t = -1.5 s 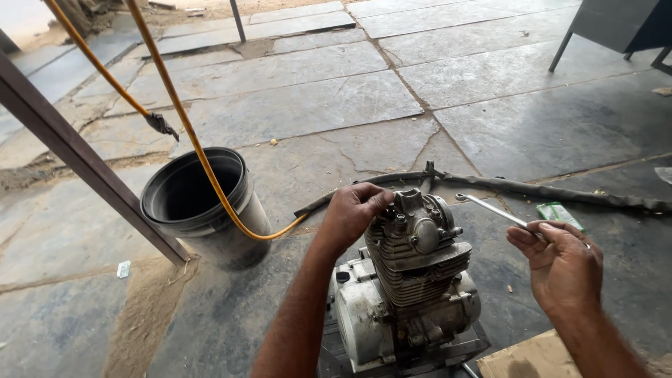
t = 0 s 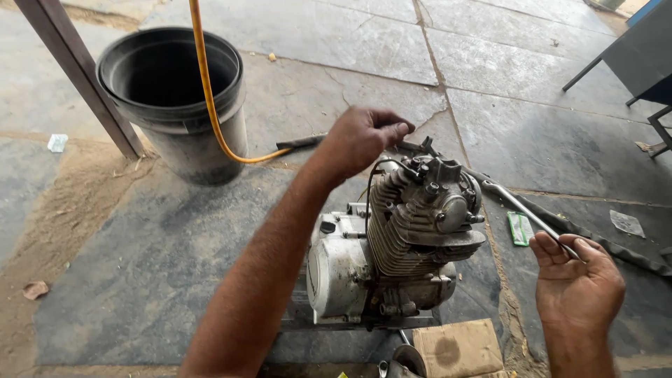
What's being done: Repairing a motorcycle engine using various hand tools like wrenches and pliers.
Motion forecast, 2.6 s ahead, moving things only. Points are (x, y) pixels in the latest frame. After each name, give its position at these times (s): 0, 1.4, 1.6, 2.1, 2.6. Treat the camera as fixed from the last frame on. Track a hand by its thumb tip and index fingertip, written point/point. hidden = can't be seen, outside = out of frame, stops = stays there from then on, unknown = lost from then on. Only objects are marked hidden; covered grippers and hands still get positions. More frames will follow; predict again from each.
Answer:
silver ring wrench: (530, 215) (534, 236) (536, 232) stops
left hand: (407, 134)/(412, 136) (417, 155)/(435, 136) (412, 157)/(431, 132) (417, 152)/(424, 113) (418, 163)/(426, 115)
right hand: (585, 242)/(570, 237) (570, 248)/(555, 246) (574, 250)/(556, 240) stops

